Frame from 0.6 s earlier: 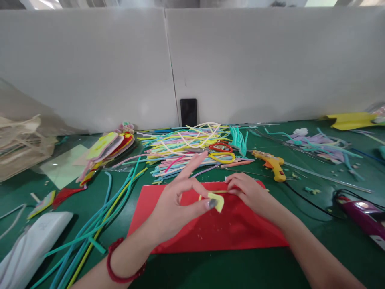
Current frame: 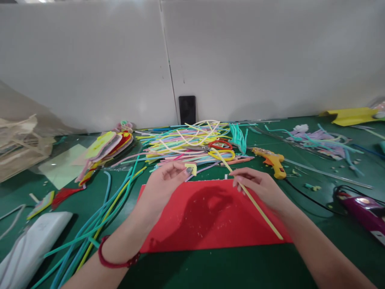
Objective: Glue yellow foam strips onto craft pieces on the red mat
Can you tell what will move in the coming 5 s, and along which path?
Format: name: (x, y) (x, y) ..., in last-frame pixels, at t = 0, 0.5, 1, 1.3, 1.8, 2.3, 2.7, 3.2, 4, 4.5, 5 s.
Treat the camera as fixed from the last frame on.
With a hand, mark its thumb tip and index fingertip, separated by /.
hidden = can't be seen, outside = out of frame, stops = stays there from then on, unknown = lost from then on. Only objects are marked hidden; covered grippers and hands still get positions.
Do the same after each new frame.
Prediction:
small yellow craft piece: (191, 169) (197, 174) (199, 185) (200, 201) (203, 209) (204, 211) (204, 213) (205, 215) (204, 213) (203, 212) (202, 178)
long yellow strip with bent end: (245, 191) (255, 165) (220, 174) (205, 184) (204, 187) (206, 187) (205, 188) (204, 188) (205, 186) (206, 184) (230, 170)
left hand: (194, 168)/(185, 174) (198, 176)/(195, 177) (198, 185)/(198, 187) (198, 201)/(199, 203) (201, 209)/(202, 212) (203, 210)/(203, 213) (202, 211)/(204, 215) (204, 215)/(203, 216) (203, 211)/(203, 215) (205, 209)/(203, 213) (189, 172)/(194, 175)
right hand: (235, 177)/(229, 176) (244, 167)/(238, 173) (221, 164)/(215, 168) (206, 177)/(202, 182) (205, 176)/(202, 181) (206, 176)/(202, 181) (205, 176)/(202, 182) (204, 177)/(200, 182) (206, 175)/(201, 180) (207, 175)/(203, 180) (229, 164)/(224, 167)

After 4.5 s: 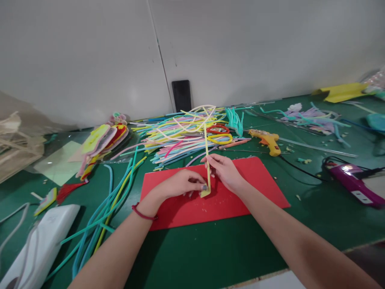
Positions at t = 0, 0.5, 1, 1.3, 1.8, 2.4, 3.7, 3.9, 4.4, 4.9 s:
small yellow craft piece: (205, 191) (202, 161) (202, 168) (202, 170) (200, 168) (195, 163) (198, 164) stops
long yellow strip with bent end: (208, 160) (229, 145) (221, 147) (220, 147) (219, 147) (220, 145) (222, 144) stops
left hand: (206, 188)/(205, 192) (188, 156)/(194, 160) (187, 161)/(192, 163) (183, 163)/(187, 161) (178, 157)/(184, 157) (187, 158)/(191, 162) (199, 169)/(199, 162) (198, 170)/(200, 163) (199, 169)/(200, 164) (196, 165)/(199, 166)
right hand: (206, 157)/(203, 163) (227, 144)/(222, 149) (220, 146)/(215, 152) (217, 146)/(214, 153) (218, 146)/(214, 151) (219, 146)/(216, 150) (219, 145)/(216, 147) (219, 145)/(216, 148) (204, 159)/(205, 157) (204, 159)/(206, 158)

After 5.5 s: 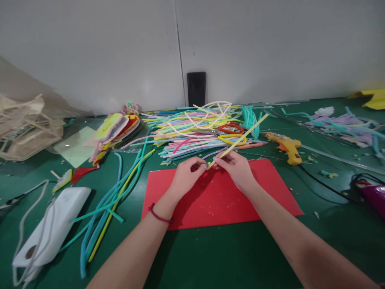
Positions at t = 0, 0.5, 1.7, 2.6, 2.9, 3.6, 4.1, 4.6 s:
left hand: (205, 165)/(208, 167) (201, 159)/(204, 164) (205, 163)/(206, 163) (206, 165)/(207, 168) (205, 165)/(207, 168) (206, 165)/(207, 168) (197, 156)/(206, 161) (205, 163)/(206, 164)
right hand: (215, 158)/(217, 158) (216, 157)/(218, 158) (214, 158)/(217, 159) (214, 159)/(216, 159) (212, 161)/(213, 160) (210, 162)/(212, 165) (213, 159)/(215, 164) (213, 159)/(214, 162)

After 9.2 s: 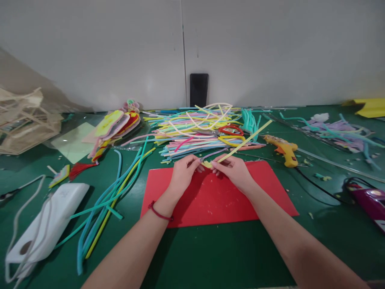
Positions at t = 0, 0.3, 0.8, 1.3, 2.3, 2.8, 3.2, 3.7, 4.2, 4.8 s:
left hand: (202, 159)/(203, 166) (201, 159)/(202, 158) (203, 161)/(205, 164) (203, 162)/(206, 162) (204, 164)/(208, 160) (204, 163)/(207, 159) (208, 164)/(208, 166) (205, 162)/(204, 169) (208, 165)/(205, 172) (212, 170)/(205, 172)

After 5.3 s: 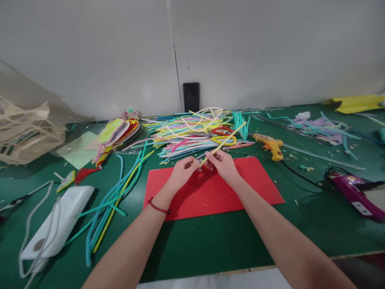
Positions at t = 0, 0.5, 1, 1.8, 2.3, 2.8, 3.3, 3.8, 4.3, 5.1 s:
long yellow strip with bent end: (224, 143) (220, 141) (218, 142) (216, 140) (216, 142) (223, 140) (222, 142) (228, 142) (232, 139) (235, 142)
left hand: (200, 161)/(198, 169) (202, 164)/(197, 169) (201, 162)/(200, 173) (201, 165)/(200, 172) (205, 170)/(200, 172) (201, 162)/(200, 167) (198, 160)/(201, 166) (195, 159)/(198, 165) stops
right hand: (205, 153)/(207, 159) (205, 153)/(206, 161) (204, 155)/(206, 162) (203, 155)/(204, 161) (205, 152)/(207, 162) (207, 151)/(209, 160) (203, 156)/(202, 158) (201, 157)/(202, 160) (199, 160)/(200, 162) (199, 160)/(200, 163)

